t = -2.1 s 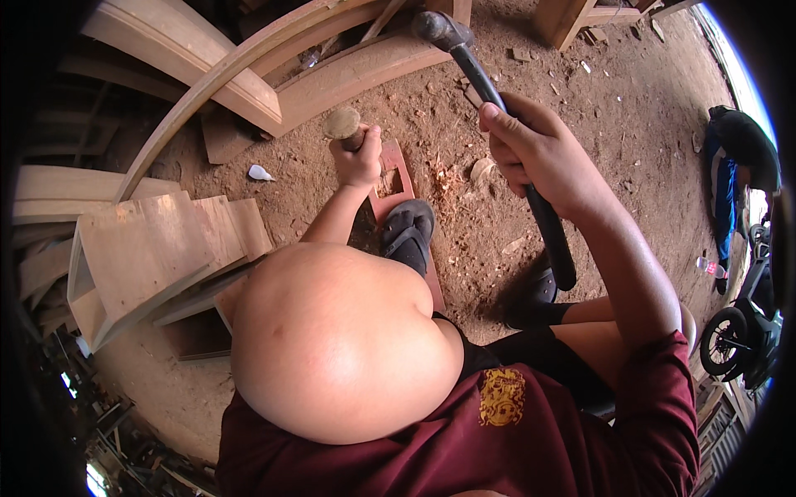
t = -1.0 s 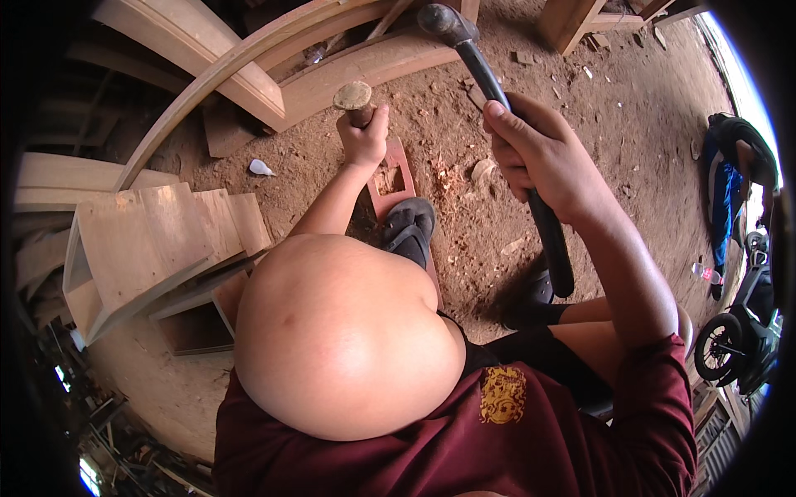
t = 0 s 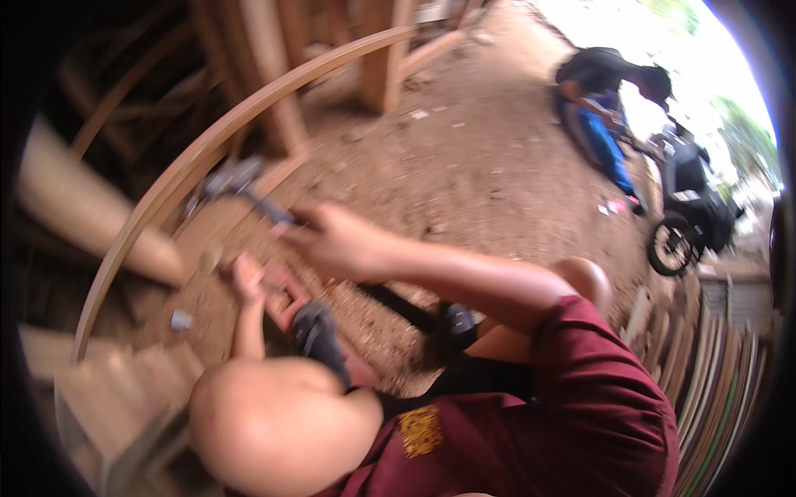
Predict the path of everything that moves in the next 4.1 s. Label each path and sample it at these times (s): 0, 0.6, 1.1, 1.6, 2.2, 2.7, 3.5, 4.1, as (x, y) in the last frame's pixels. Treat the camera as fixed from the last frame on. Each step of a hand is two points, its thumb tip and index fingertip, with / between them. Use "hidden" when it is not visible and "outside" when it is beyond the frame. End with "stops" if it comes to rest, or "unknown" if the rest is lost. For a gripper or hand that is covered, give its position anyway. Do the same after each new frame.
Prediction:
ball-peen hammer with black handle: (311, 239) (488, 221) (511, 192) (496, 185) (445, 159) (464, 191) (522, 210) (454, 219)
wooden-handled chisel: (236, 273) (277, 284) (270, 275) (259, 277) (265, 277) (269, 283) (256, 264) (260, 263)
left hand: (246, 253)/(248, 266) (287, 266)/(284, 267) (280, 261)/(277, 268) (266, 260)/(265, 271) (274, 263)/(272, 272) (281, 266)/(281, 271) (266, 243)/(267, 257) (268, 243)/(270, 258)
right hand: (287, 228)/(306, 239) (466, 180)/(470, 204) (506, 143)/(510, 167) (501, 132)/(497, 159) (461, 94)/(447, 126) (466, 125)/(456, 155) (507, 157)/(483, 177) (425, 178)/(421, 201)

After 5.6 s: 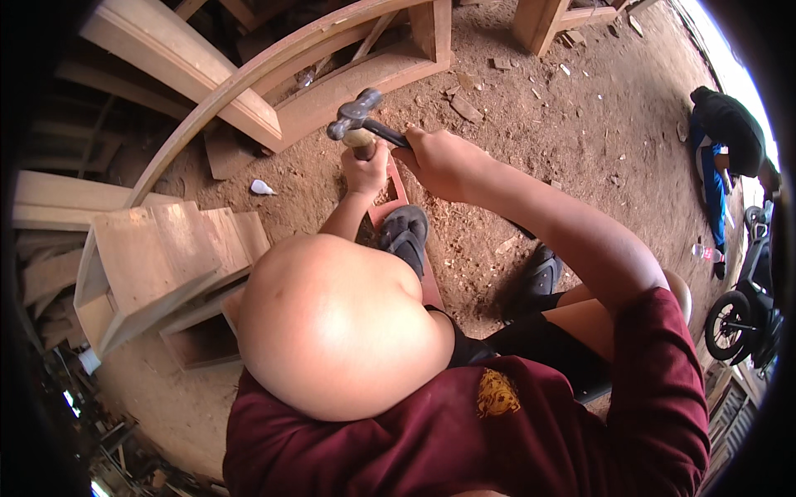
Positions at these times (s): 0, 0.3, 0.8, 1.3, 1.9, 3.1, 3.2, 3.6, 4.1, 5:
ball-peen hammer with black handle: (423, 152) (474, 117) (461, 112) (467, 168) (484, 122) (422, 156) (443, 170) (474, 165) (561, 96) (455, 170)
wooden-handled chisel: (366, 159) (355, 159) (364, 159) (344, 148) (356, 155) (373, 165) (375, 168) (340, 160) (365, 166) (362, 169)
left hand: (384, 138)/(382, 153) (375, 141)/(371, 156) (382, 145)/(379, 160) (359, 122)/(357, 136) (371, 141)/(364, 152) (399, 153)/(393, 167) (394, 156)/(388, 166) (358, 141)/(352, 155) (381, 150)/(380, 167) (381, 153)/(379, 167)
right hand: (396, 149)/(418, 145) outside/(375, 1) (366, 19)/(383, 34) (440, 133)/(453, 157) (459, 85)/(461, 119) (407, 136)/(426, 145) (414, 149)/(429, 166) (451, 127)/(454, 154) outside/(471, 36) (425, 161)/(440, 174)

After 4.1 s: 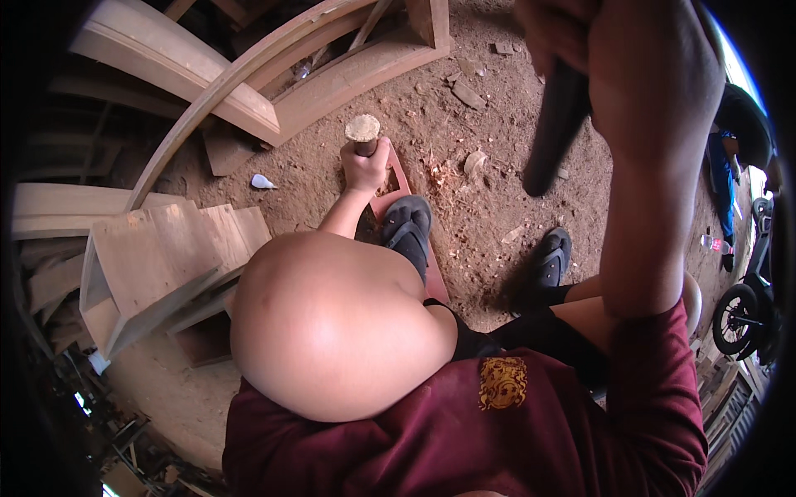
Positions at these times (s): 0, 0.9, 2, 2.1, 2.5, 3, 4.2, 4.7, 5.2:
ball-peen hammer with black handle: (570, 75) (459, 157) (494, 98) (528, 86) (425, 124) (451, 145) (431, 148) (431, 143) (489, 157)
wooden-handled chisel: (367, 154) (364, 157) (361, 141) (358, 145) (372, 142) (372, 141) (373, 155) (371, 151) (340, 136)
left hand: (383, 137)/(382, 155) (383, 140)/(381, 154) (376, 129)/(372, 140) (375, 130)/(372, 142) (392, 130)/(389, 145) (387, 128)/(385, 141) (391, 139)/(389, 154) (395, 138)/(388, 155) (352, 116)/(346, 132)
right hand: outside/(466, 10) (428, 147)/(444, 161) (462, 36)/(459, 82) outside/(462, 11) (393, 118)/(415, 121) (418, 143)/(428, 137) (398, 133)/(415, 128) (407, 129)/(424, 122) (460, 131)/(471, 158)

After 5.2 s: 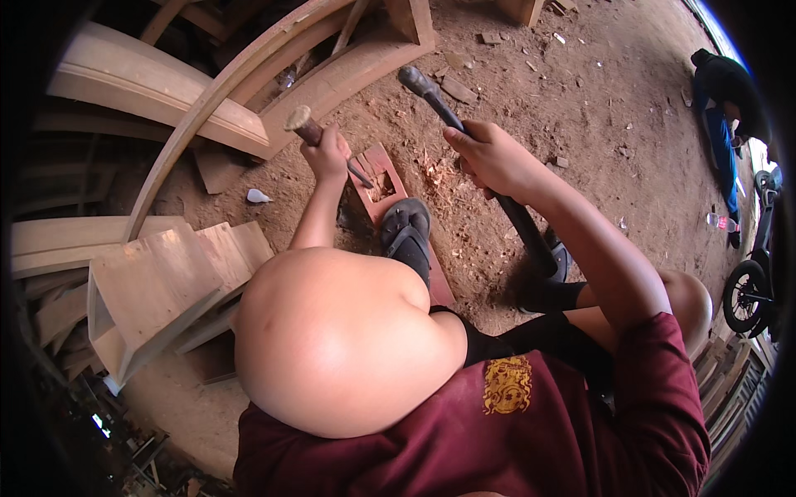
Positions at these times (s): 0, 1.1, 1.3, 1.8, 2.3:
ball-peen hammer with black handle: (479, 155) (491, 116) (408, 116) (399, 99) (402, 122)
wooden-handled chisel: (326, 145) (352, 165) (361, 164) (352, 164) (354, 167)
left hand: (336, 123)/(332, 141) (369, 145)/(368, 155) (371, 144)/(370, 147) (369, 146)/(368, 157) (376, 146)/(372, 158)

